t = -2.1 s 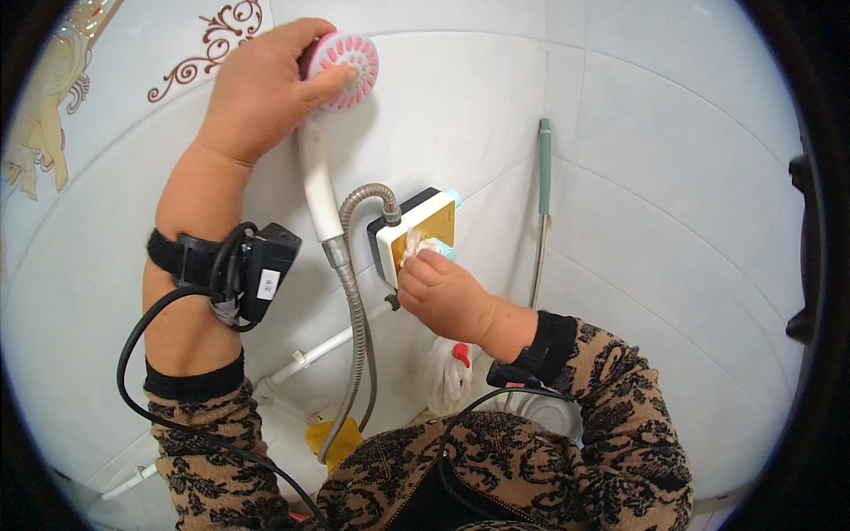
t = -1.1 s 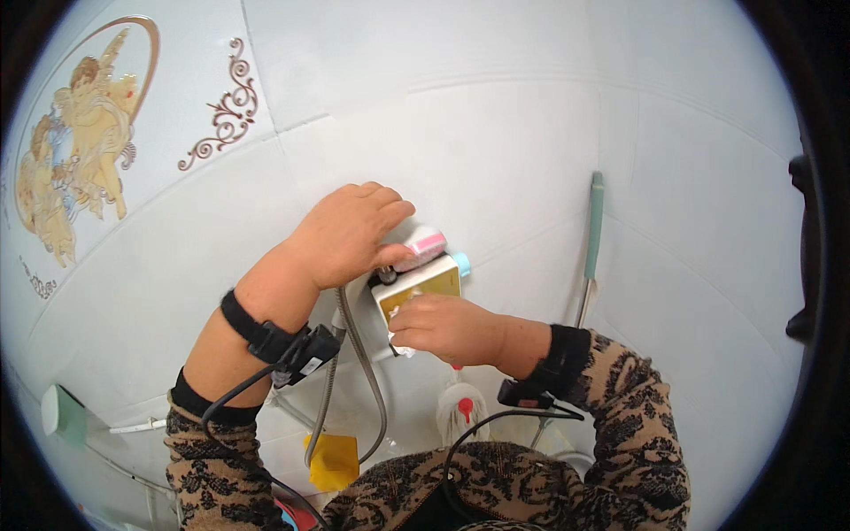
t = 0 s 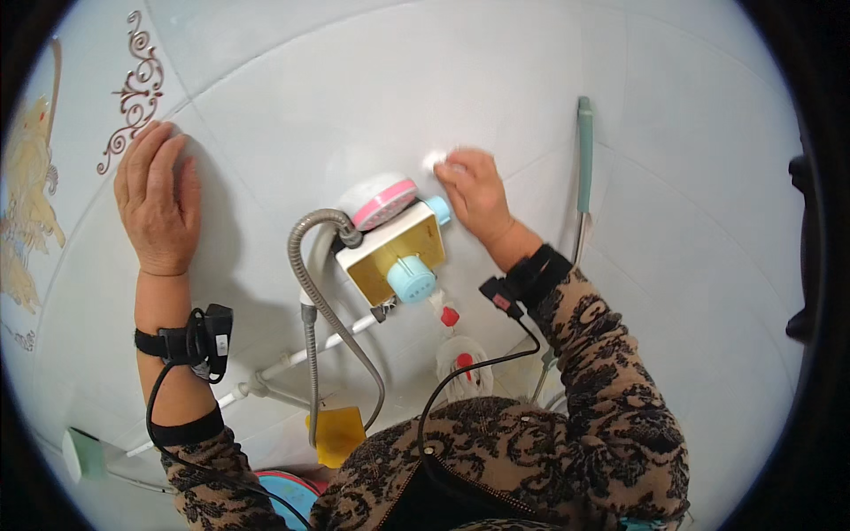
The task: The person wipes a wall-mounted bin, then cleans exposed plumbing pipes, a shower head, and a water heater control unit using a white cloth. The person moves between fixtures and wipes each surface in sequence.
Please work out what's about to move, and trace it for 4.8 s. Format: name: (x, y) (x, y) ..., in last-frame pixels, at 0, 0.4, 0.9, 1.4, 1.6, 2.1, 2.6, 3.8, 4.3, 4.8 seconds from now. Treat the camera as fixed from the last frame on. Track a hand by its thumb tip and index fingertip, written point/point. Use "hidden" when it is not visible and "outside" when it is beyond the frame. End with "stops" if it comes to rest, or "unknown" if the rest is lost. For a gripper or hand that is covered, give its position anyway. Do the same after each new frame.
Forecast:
white cloth: (433, 162) (445, 189) (426, 257) (444, 257) (456, 252) (433, 255) (475, 269) (478, 274) (470, 276) (514, 277)
left hand: (181, 161)/(176, 136) (185, 162)/(180, 139) (184, 175)/(179, 150) (218, 176)/(220, 152) (231, 172)/(239, 149) (230, 169)/(234, 144) (237, 173)/(245, 150) (242, 168)/(242, 150) (238, 173)/(240, 154) (240, 176)/(242, 157)
right hand: (445, 163)/(436, 154) (452, 214)/(451, 207) (423, 261)/(426, 249) (437, 266)/(443, 254) (452, 256)/(458, 245) (444, 266)/(433, 255) (473, 244)/(466, 239) (476, 241)/(462, 240) (473, 251)/(467, 251) (525, 255)/(514, 260)

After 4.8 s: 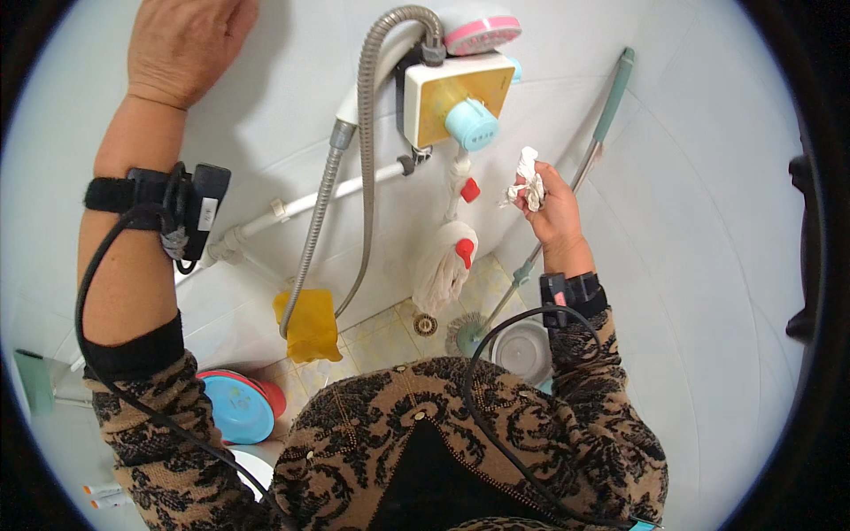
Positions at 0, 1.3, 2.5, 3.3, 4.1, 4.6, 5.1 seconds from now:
white cloth: (526, 183) (520, 242) (455, 260) (389, 170) (389, 160) (454, 164) (457, 158)
metal shower hose: (368, 186) (368, 186) (368, 186) (319, 184) (262, 197) (267, 193) (268, 200)
left hand: outside outside (438, 223)/(461, 228) (374, 224)/(374, 224) (320, 236)/(326, 233) (329, 233)/(334, 228) (332, 237)/(336, 230)
right hand: (544, 164)/(530, 165) (530, 225)/(508, 224) (459, 271)/(455, 252) (396, 183)/(391, 166) (404, 184)/(387, 156) (457, 198)/(442, 176) (452, 185)/(453, 176)

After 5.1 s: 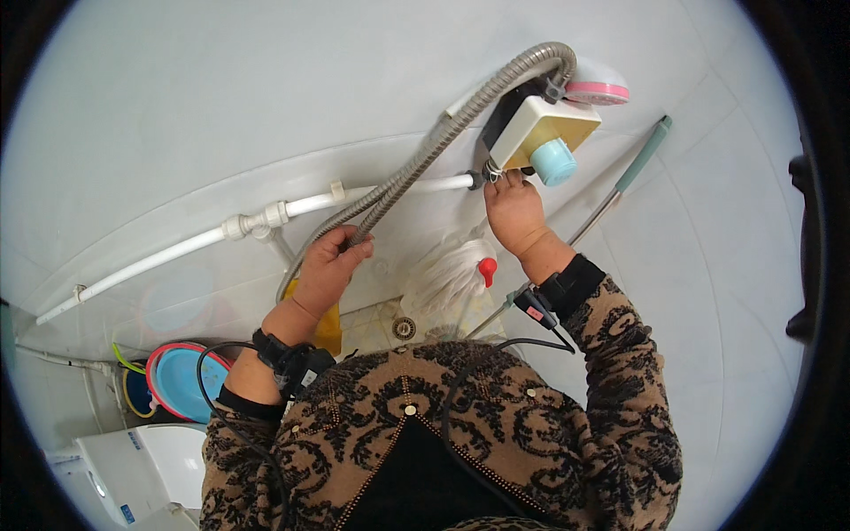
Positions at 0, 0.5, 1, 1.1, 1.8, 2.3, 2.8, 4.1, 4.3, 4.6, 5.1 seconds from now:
white cloth: (497, 178) (518, 206) (538, 232) (526, 212) (520, 242) (489, 241) (493, 261) (465, 239) (452, 275) (450, 273) (485, 211)
metal shower hose: (369, 223) (376, 220) (383, 219) (387, 219) (372, 219) (358, 232) (361, 231) (382, 165) stops
left hand: (367, 247)/(369, 240) (366, 249)/(370, 241) (373, 249)/(376, 242) (377, 249)/(381, 243) (366, 247)/(369, 241) (358, 271)/(361, 269) (358, 268)/(356, 265) (442, 253)/(452, 226) (447, 242)/(456, 225) (449, 240)/(457, 228) (449, 253)/(452, 246)
right hand: (490, 204)/(490, 194) (468, 255)/(464, 245) (532, 230)/(533, 220) (524, 218)/(527, 205) (528, 226)/(524, 224) (480, 242)/(493, 238) (479, 259)/(491, 255) (469, 234)/(469, 233) (464, 246)/(460, 246) (456, 258)/(452, 260) (478, 239)/(477, 230)

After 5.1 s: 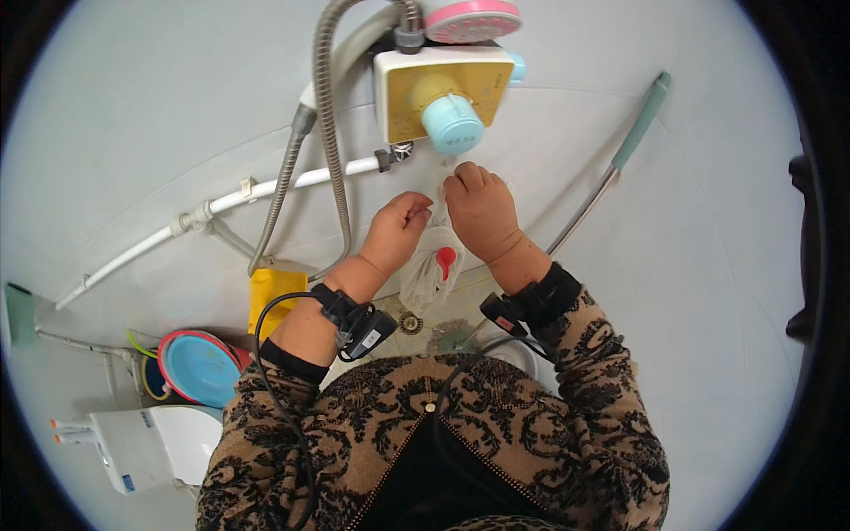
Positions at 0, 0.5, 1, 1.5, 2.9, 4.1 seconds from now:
white cloth: (458, 167) (455, 161) (447, 169) hidden (453, 243) (418, 258)
left hand: (424, 213)/(426, 204) (437, 206)/(438, 198) (439, 202)/(442, 192) (437, 208)/(438, 199) (425, 238)/(426, 231) (398, 215)/(426, 219)
right hand: (454, 198)/(452, 190) (458, 197)/(456, 189) (465, 193)/(460, 190) (458, 208)/(454, 204) (456, 239)/(454, 236) (417, 263)/(410, 244)

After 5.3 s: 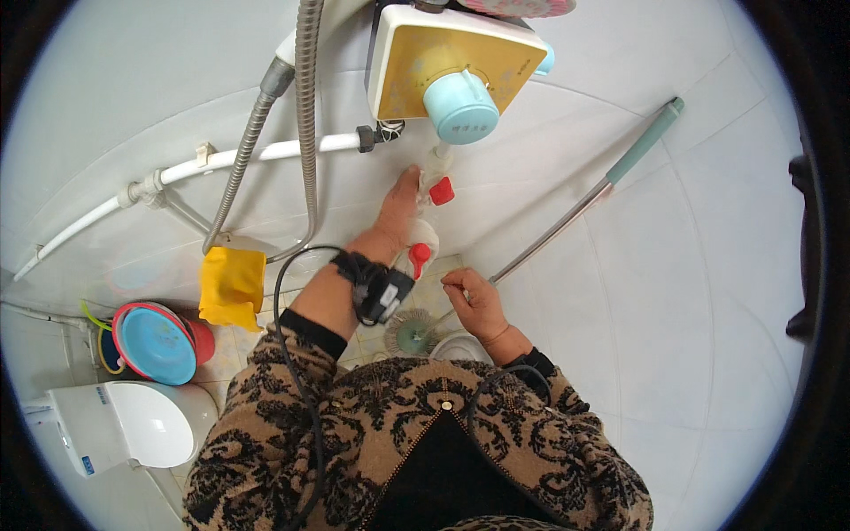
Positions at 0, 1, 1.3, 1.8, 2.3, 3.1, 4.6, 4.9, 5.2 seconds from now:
white cloth: (424, 192) (412, 175) (402, 167) (392, 169) (388, 165) (361, 275) (341, 400) (347, 404) (347, 423)
left hand: (422, 177)/(427, 173) (436, 187)/(427, 171) (428, 184)/(417, 165) (414, 186)/(407, 168) (401, 183)/(393, 161) (367, 279)/(373, 268) (282, 479)/(299, 465) (291, 477)/(307, 462) (280, 493)/(292, 481)
right hand: (449, 287)/(450, 279) (448, 293)/(448, 288) (455, 295)/(456, 290) (447, 300)/(448, 296) (458, 292)/(457, 289) (433, 289)/(431, 279) (326, 406)/(336, 405) (333, 411)/(342, 409) (337, 430)/(343, 427)

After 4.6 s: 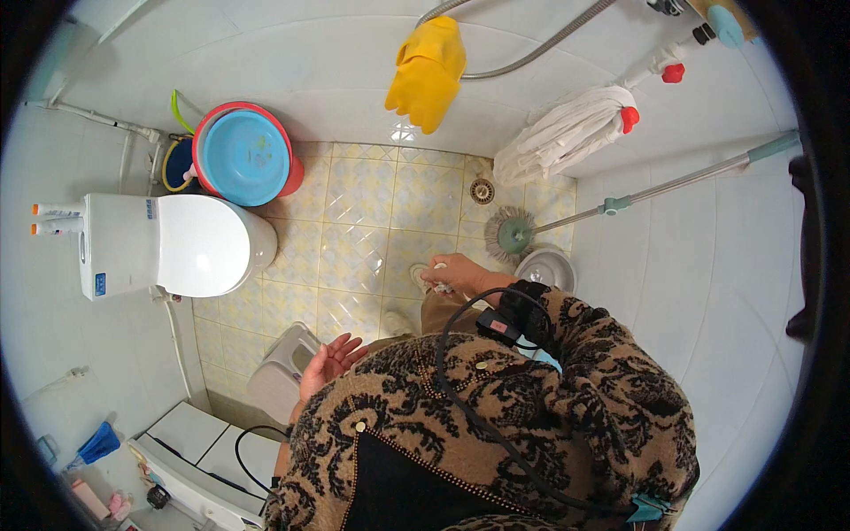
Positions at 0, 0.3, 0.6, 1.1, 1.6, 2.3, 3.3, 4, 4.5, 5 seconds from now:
white cloth: (440, 276) (439, 287) (425, 312) (434, 302) (459, 267) (426, 275) (311, 247) (246, 280) (258, 169) hidden
left hand: (320, 345)/(349, 337) (331, 347)/(359, 338) (302, 365)/(324, 357) (307, 356)/(328, 348) (315, 322)/(337, 314) (314, 355)/(333, 345) (306, 415)/(310, 401) (313, 417)/(314, 402) (265, 391)/(269, 381) (233, 324)/(239, 314)
right hand: (421, 276)/(429, 282) (421, 289)/(429, 293) (411, 315)/(416, 316) (420, 307)/(422, 307) (441, 268)/(452, 276) (416, 289)/(412, 277) (288, 243)/(301, 250) (245, 288)/(248, 284) (235, 161)/(245, 169) (165, 18)/(166, 14)

